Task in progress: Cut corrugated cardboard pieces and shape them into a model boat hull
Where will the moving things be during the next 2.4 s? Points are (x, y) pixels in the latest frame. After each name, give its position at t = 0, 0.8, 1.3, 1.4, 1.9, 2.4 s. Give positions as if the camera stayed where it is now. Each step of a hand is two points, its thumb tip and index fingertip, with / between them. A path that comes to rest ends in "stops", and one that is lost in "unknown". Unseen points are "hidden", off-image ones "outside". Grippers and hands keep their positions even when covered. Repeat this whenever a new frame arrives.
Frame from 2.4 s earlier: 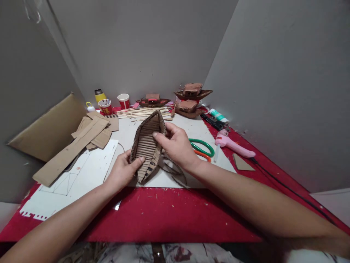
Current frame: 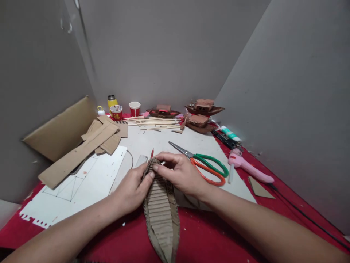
corrugated cardboard boat hull: (160, 207) (158, 211) (152, 201) (151, 198) (151, 191) (151, 189)
left hand: (156, 171)/(162, 171) (153, 169)/(156, 175) (156, 171)/(159, 165) (154, 168)/(157, 165) (152, 167)/(156, 162) (149, 167)/(154, 162)
right hand: (154, 166)/(151, 169) (154, 167)/(151, 167) (158, 163)/(156, 163) (158, 161)/(157, 161) (156, 165)/(153, 164) (154, 167)/(151, 168)

